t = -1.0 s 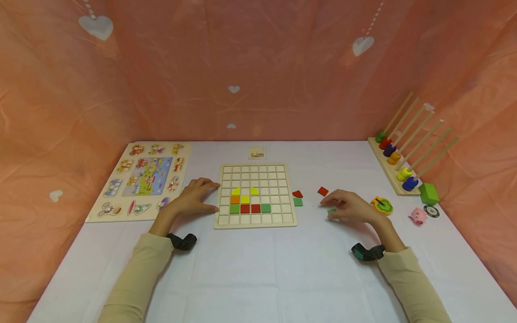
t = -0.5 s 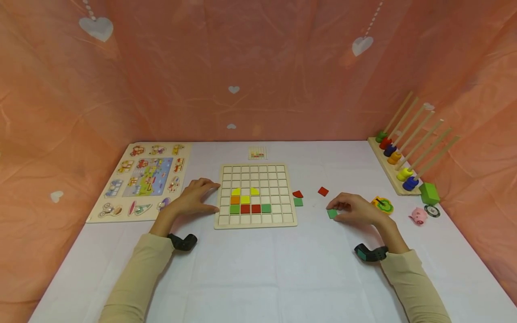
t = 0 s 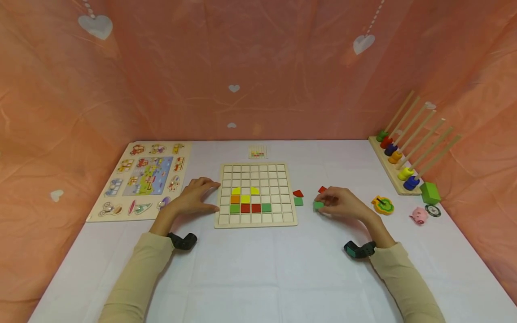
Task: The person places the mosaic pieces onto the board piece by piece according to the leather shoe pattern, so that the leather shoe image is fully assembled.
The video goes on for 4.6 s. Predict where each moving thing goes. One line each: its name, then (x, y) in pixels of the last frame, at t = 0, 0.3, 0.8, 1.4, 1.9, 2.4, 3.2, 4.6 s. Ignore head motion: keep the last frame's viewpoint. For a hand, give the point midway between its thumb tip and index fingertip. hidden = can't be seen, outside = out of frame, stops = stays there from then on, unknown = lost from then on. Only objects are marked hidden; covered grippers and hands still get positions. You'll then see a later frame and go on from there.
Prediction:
green square tile: (318, 205) (293, 203) (277, 209) stops
green square tile: (298, 202) hidden hidden hidden (299, 200) (299, 201) (269, 196) (256, 198)
right hand: (315, 207) (290, 205) (274, 210) (288, 201) (294, 202) (296, 202) (265, 197) (277, 185)

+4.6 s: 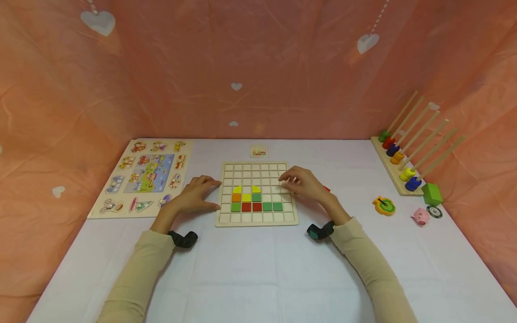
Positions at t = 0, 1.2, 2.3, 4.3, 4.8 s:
red square tile: (327, 189) (321, 189) (266, 199) stops
right hand: (278, 184) (315, 190) (261, 199) (296, 191) (298, 190)

